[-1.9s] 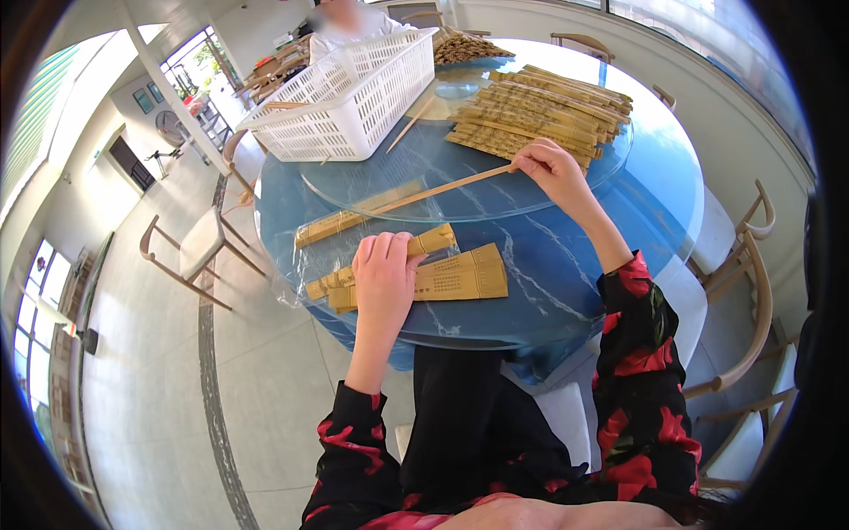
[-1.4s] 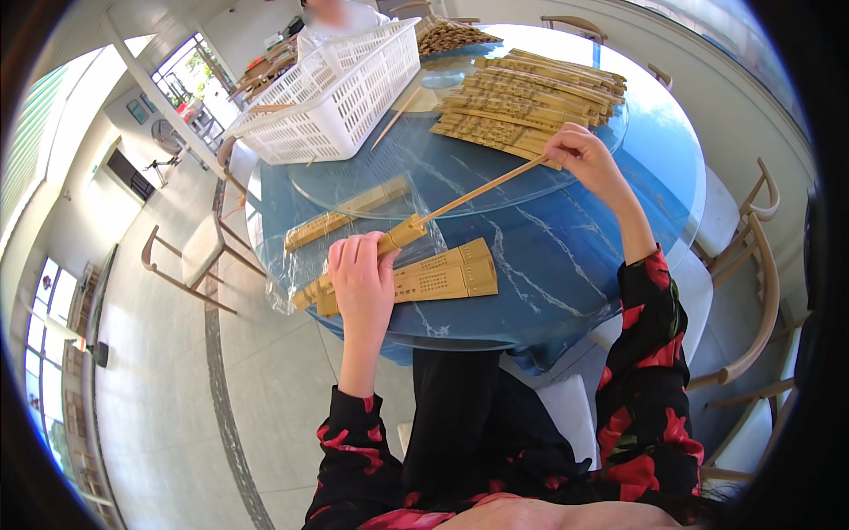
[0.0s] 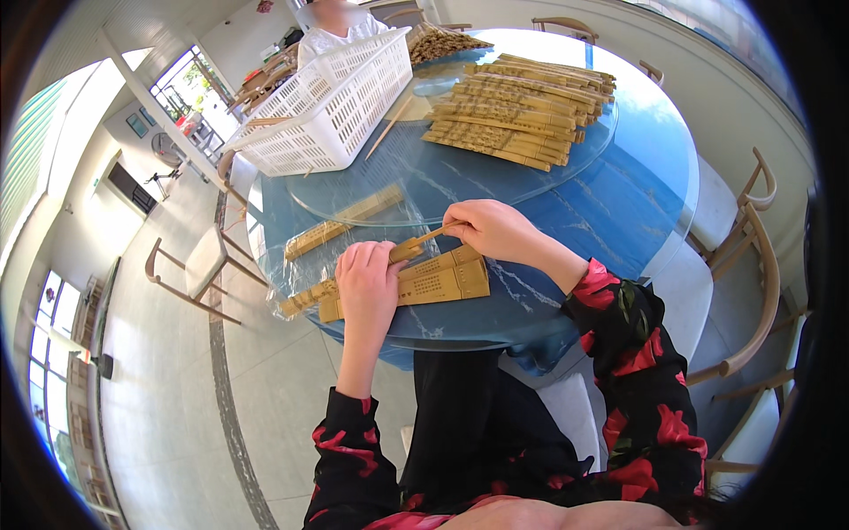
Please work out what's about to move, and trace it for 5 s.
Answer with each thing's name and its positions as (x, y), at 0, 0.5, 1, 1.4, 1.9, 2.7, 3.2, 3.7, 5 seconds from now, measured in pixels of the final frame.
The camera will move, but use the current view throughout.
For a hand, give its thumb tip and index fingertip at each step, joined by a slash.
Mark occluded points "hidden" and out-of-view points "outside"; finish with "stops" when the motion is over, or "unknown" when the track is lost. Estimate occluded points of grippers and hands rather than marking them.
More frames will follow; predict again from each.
printed brown paper sleeve: (353, 278) (374, 260) (378, 260) (378, 272) (379, 272) (379, 272) (379, 264) (513, 102) hidden
thin wooden stick: (427, 237) (446, 215) (445, 215) hidden hidden hidden hidden hidden hidden
left hand: (396, 263)/(387, 246) (380, 262)/(376, 252) (380, 262)/(380, 243) (389, 270)/(394, 250) (387, 270)/(392, 254) (389, 270)/(394, 255) (391, 265)/(394, 247) (400, 259)/(393, 232) (304, 158)/(303, 151)
right hand: (447, 227)/(450, 228) (454, 208)/(455, 212) (451, 199)/(421, 214) (437, 237)/(409, 242) (434, 236)/(411, 243) (431, 244)/(413, 254) (429, 227)/(430, 240) (546, 104)/(543, 109) (451, 269)/(439, 267)

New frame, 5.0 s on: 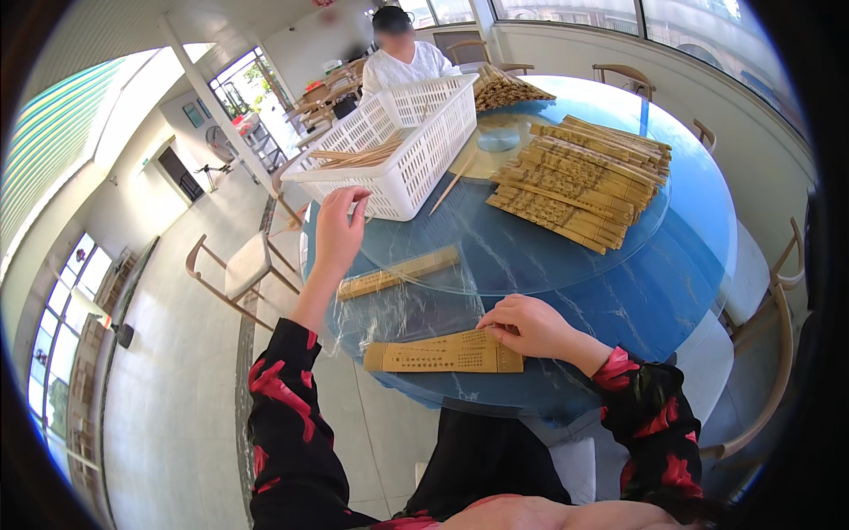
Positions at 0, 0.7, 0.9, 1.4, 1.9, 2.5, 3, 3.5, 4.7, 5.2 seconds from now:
bunch of wooden sticks: hidden hidden hidden hidden hidden (356, 157) (327, 147) (414, 227) (407, 255) (407, 255)
left hand: (364, 201)/(363, 194) (339, 186)/(331, 168) (354, 182)/(349, 166) (363, 195)/(350, 181) (335, 196)/(327, 187) (343, 177)/(339, 154) (304, 165)/(291, 160) (384, 258)/(366, 257) (466, 364)/(457, 328) (464, 349)/(464, 326)
right hand: (492, 333)/(481, 329) (498, 358)/(489, 354) (501, 360)/(491, 355) (503, 366)/(492, 358) (494, 365)/(483, 357) (493, 362)/(483, 355) (489, 345)/(479, 343) (488, 336)/(478, 336) (496, 305)/(493, 303) (494, 333)/(492, 321)

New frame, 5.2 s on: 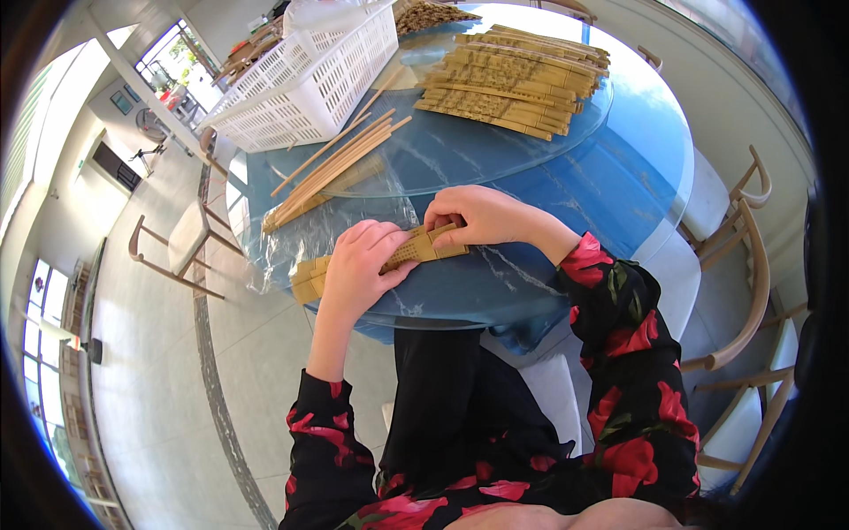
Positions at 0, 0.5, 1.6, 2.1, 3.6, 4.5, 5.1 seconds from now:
printed brown paper sleeve: hidden hidden (382, 240) (378, 240) (388, 204) (363, 148) (396, 283)
left hand: (409, 263)/(404, 237) (404, 254)/(399, 230) (402, 252)/(398, 229) (393, 243)/(395, 228) (351, 226)/(349, 219) (334, 228)/(334, 224) (381, 250)/(381, 244)
right hand: (438, 240)/(435, 228) (435, 241)/(431, 224) (441, 247)/(432, 227) (439, 246)/(435, 230) (454, 160)/(446, 159) (457, 145)/(434, 171) (414, 219)/(418, 214)

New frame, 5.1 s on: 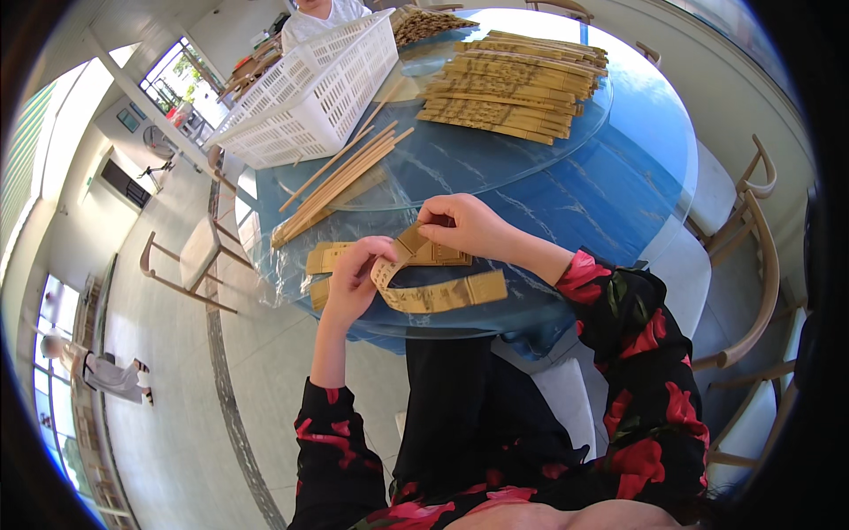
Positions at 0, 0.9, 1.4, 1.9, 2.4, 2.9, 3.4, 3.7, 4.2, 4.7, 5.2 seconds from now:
printed brown paper sleeve: (405, 294) (386, 215) (378, 210) (382, 259) (375, 262) (378, 248) (378, 253) (378, 250) (381, 249) (377, 253) (377, 258)
left hand: (389, 262)/(389, 257) (378, 248)/(368, 217) (370, 243)/(360, 207) (414, 241)/(414, 211) (410, 244)/(414, 218) (431, 250)/(412, 237) (432, 253)/(420, 230) (431, 252)/(420, 229) (435, 256)/(425, 232) (436, 255)/(434, 230) (434, 253)/(431, 228)
right hand: (420, 230)/(424, 226) (457, 160)/(455, 158) (455, 187)/(450, 180) (438, 216)/(429, 212) (435, 226)/(428, 239) (437, 234)/(437, 244) (439, 230)/(442, 245) (443, 230)/(441, 238) (443, 241)/(445, 245) (441, 241)/(446, 242) (441, 236)/(441, 236)

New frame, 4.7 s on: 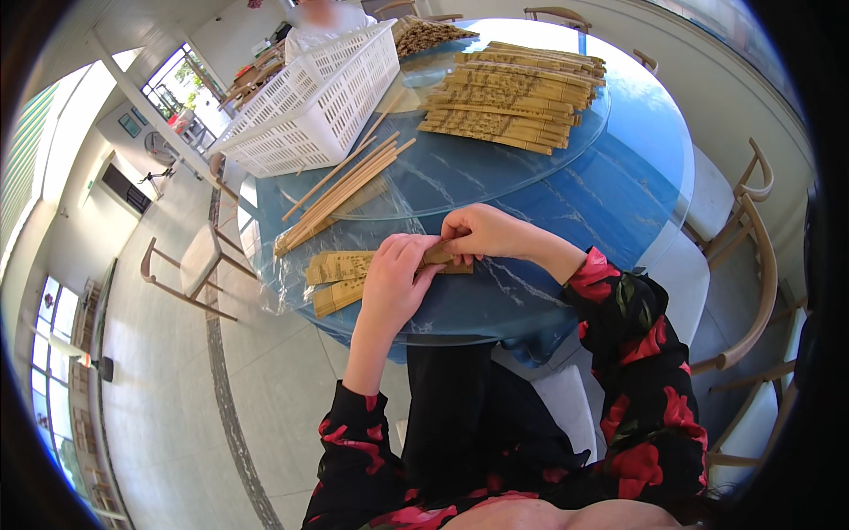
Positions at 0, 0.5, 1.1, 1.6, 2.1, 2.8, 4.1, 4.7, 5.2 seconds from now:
printed brown paper sleeve: (379, 262) (380, 267) (378, 264) (376, 269) (379, 268) (388, 267) (363, 271) (358, 269) (353, 275)
thin wooden stick: hidden hidden hidden hidden hidden hidden (476, 188) (479, 195) (476, 216)
left hand: (438, 265)/(436, 239) (436, 263)/(433, 238) (439, 262)/(437, 237) (438, 267)/(434, 244) (443, 264)/(440, 244) (454, 264)/(452, 246) (405, 259)/(397, 240) (397, 257)/(388, 238) (410, 262)/(403, 236)
right hand: (443, 250)/(447, 252) (443, 246)/(443, 245) (448, 244)/(446, 241) (448, 252)/(448, 244) (452, 249)/(455, 244) (388, 179)/(388, 175) (478, 189)/(470, 185) (476, 199)/(470, 199) (463, 225)/(460, 223)

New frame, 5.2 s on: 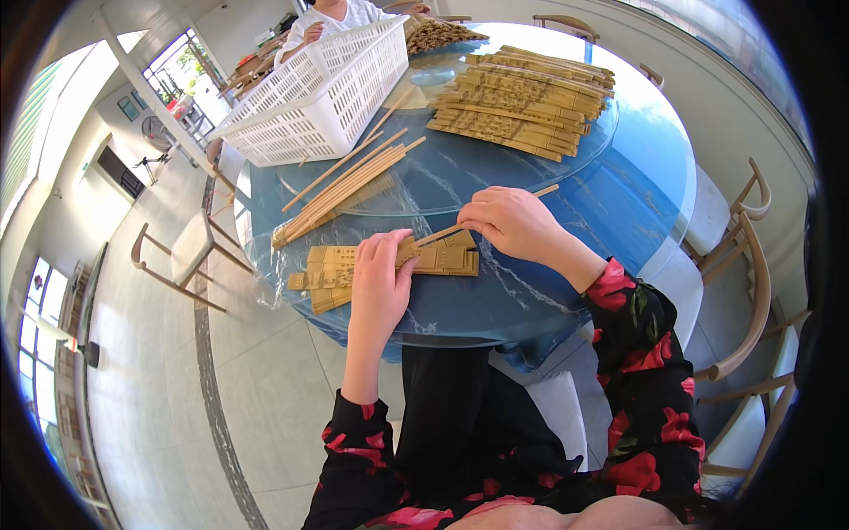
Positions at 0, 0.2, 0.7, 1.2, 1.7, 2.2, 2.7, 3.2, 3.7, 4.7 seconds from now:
printed brown paper sleeve: (354, 270) (354, 271) (350, 271) (345, 264) (324, 266) (326, 263) (344, 267) (356, 266) (370, 266) (385, 265)
thin wooden stick: (483, 217) (480, 227) (476, 227) (461, 243) (419, 228) (420, 247) (434, 242) (447, 236) (453, 218) hidden
left hand: (413, 260)/(407, 233) (410, 259)/(408, 232) (397, 253)/(394, 247) (412, 263)/(413, 260) (375, 248)/(373, 249) (391, 258)/(395, 254) (416, 262)/(408, 235) (422, 255)/(408, 244) (416, 254)/(397, 238) (444, 270)/(430, 254)
right hand: (469, 226)/(466, 224) (465, 233)/(462, 231) (465, 227)/(464, 227) (449, 247)/(445, 241) (469, 218)/(465, 214) (450, 247)/(446, 246) (461, 236)/(452, 232) (464, 237)/(463, 229) (473, 203)/(489, 221) (461, 253)/(463, 259)

